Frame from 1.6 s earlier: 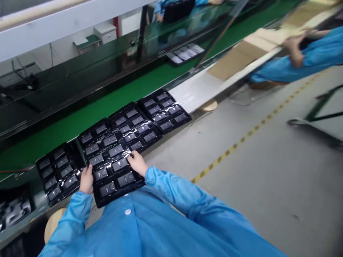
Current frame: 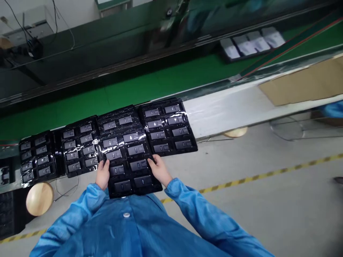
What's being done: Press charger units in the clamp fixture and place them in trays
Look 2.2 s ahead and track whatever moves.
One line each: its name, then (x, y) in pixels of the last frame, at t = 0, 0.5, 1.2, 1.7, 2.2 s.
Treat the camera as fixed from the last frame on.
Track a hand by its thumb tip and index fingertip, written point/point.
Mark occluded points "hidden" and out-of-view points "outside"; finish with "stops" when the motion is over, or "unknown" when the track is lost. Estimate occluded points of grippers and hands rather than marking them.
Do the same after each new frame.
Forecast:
black plastic tray of eight chargers: (128, 161) (127, 161) (126, 152) (124, 151) (97, 160)
left hand: (108, 159)/(108, 160) (108, 159)/(108, 159) (108, 149)/(107, 150) (105, 149)/(105, 149) (72, 158)/(75, 158)
right hand: (148, 158)/(149, 159) (147, 159)/(147, 159) (144, 150)/(146, 152) (144, 151)/(145, 153) (115, 155)/(118, 154)

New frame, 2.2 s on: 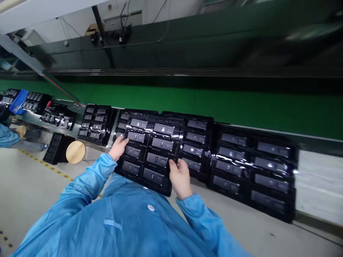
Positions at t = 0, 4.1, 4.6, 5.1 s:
black plastic tray of eight chargers: (148, 152) (84, 117) (121, 148) (215, 225)
right hand: (170, 159)/(170, 160) (94, 123)/(102, 128) unknown

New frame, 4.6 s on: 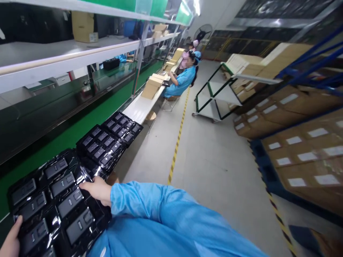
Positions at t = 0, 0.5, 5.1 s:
black plastic tray of eight chargers: (82, 197) (141, 150) (139, 117)

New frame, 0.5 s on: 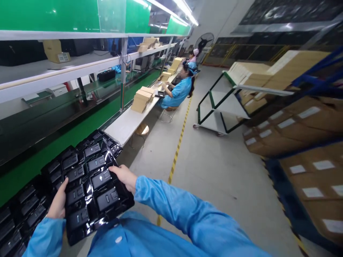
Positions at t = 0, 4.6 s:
black plastic tray of eight chargers: (92, 188) (122, 134)
left hand: (76, 175)/(81, 175) (113, 159)/(115, 161)
right hand: (109, 167)/(113, 169) (126, 127)/(128, 131)

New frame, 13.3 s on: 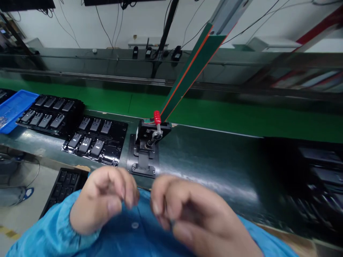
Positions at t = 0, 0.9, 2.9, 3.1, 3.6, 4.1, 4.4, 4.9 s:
dark gray charger unit: (98, 148) (98, 148) (98, 148) (98, 148) (99, 146) (97, 147) (110, 150) (141, 162)
left hand: (122, 210)/(122, 202) (125, 169)/(122, 168) (86, 230)/(104, 212) (102, 160)/(104, 156) (100, 148)/(95, 146) (98, 143)/(93, 147) (111, 146)/(107, 150) (143, 158)/(136, 163)

